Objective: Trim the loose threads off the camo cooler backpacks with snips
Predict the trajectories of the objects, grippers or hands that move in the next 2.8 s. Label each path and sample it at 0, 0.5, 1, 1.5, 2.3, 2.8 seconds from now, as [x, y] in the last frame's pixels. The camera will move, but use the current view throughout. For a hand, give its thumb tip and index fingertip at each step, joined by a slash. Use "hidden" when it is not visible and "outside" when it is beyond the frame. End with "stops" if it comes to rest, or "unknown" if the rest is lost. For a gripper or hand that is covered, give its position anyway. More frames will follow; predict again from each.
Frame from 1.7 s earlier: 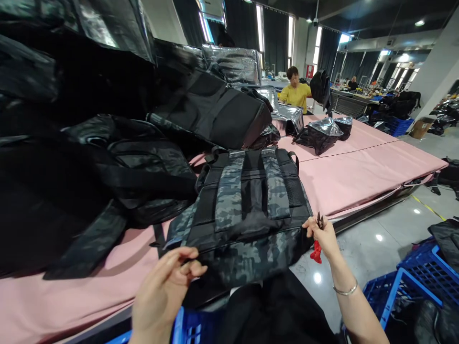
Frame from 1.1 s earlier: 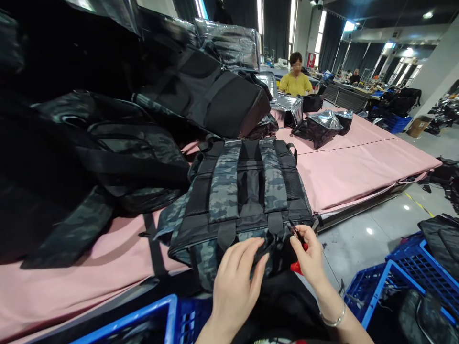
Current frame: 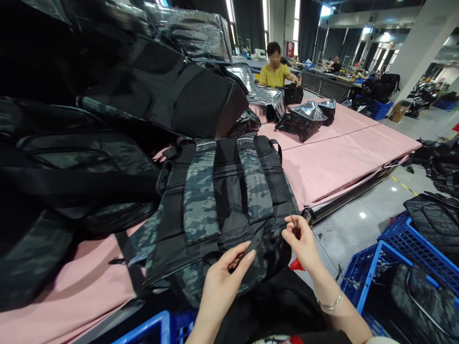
thread snips with red ribbon: [297, 231] [279, 250] [281, 253] [276, 247] [269, 238] [269, 254]
left hand: [255, 254]/[251, 246] [256, 255]/[254, 247] [255, 253]/[253, 246] [254, 256]/[249, 252] [247, 249]/[249, 247] [244, 254]/[246, 250]
right hand: [284, 230]/[287, 224] [272, 254]/[272, 247] [271, 256]/[272, 249] unknown

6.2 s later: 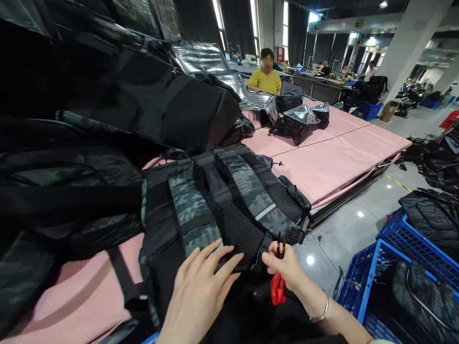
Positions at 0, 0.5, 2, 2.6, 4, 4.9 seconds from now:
thread snips with red ribbon: [280, 253] [284, 252] [280, 244] [275, 251] [273, 261] [266, 263]
left hand: [235, 272]/[242, 257] [205, 270]/[204, 256] [247, 280]/[243, 299] [249, 280]/[250, 273] [242, 270]/[238, 262] [230, 269]/[234, 255]
right hand: [263, 257]/[272, 258] [268, 255]/[276, 256] [264, 249]/[273, 251] [247, 269]/[259, 264] [272, 264]/[267, 256] [263, 269]/[257, 256]

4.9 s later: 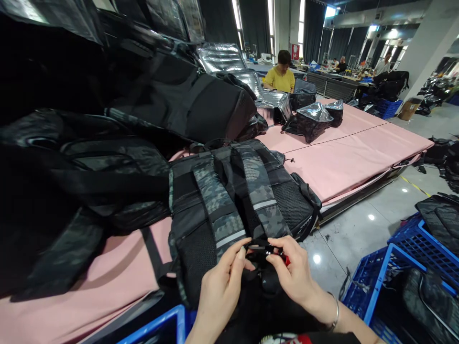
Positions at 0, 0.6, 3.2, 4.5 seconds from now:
camo cooler backpack: [238, 208] [239, 207] [251, 206] [271, 213]
thread snips with red ribbon: [276, 251] [283, 245] [271, 266] [300, 288]
left hand: [243, 253]/[247, 241] [233, 246]/[240, 240] unknown
right hand: [273, 256]/[268, 244] [280, 246]/[274, 239] [263, 273]/[261, 250] [296, 296]/[293, 287]

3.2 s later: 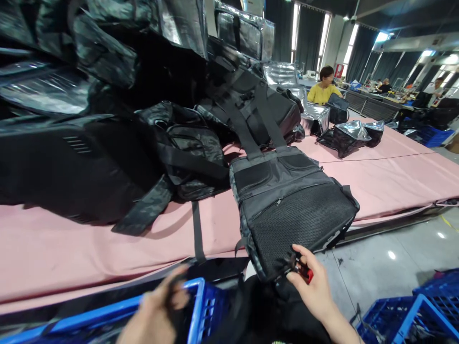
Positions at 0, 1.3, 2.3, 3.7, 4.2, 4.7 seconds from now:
camo cooler backpack: [290, 205] [311, 217] [333, 215] [295, 203] [286, 211] [252, 215]
thread snips with red ribbon: [301, 269] [330, 301] [355, 283] [337, 274] [360, 232] [321, 230]
right hand: [293, 273]/[293, 250] [326, 307]/[323, 297] [348, 288]/[343, 293] [332, 279]/[331, 273] [363, 235]/[354, 231] [311, 235]/[318, 234]

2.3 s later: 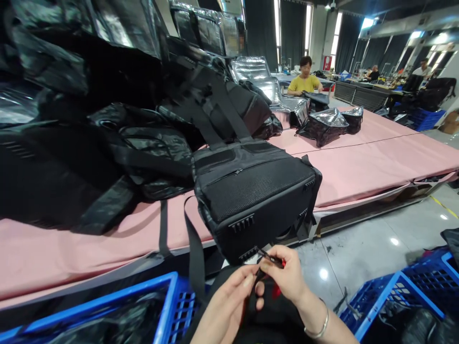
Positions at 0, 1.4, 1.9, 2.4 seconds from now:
camo cooler backpack: [257, 196] [232, 190] [221, 198] [167, 203]
thread snips with red ribbon: [273, 260] [261, 254] [297, 212] [266, 215]
left hand: [258, 280]/[263, 272] [235, 264]/[241, 257] unknown
right hand: [257, 264]/[262, 271] [255, 259]/[256, 253] [296, 214]/[294, 211] [253, 220]/[263, 219]

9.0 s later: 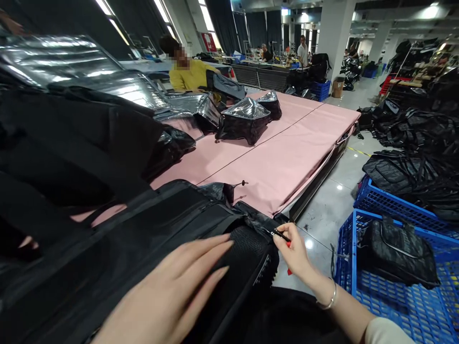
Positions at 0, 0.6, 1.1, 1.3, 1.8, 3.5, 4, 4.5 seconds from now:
camo cooler backpack: [143, 268] [167, 253] [170, 253] [169, 254] [168, 255] [163, 300] [220, 245] [217, 256]
thread snips with red ribbon: [283, 237] [288, 256] [288, 258] [292, 261] [292, 259] hidden [299, 198] [296, 236]
right hand: [277, 238]/[279, 233] [283, 258]/[282, 258] stops

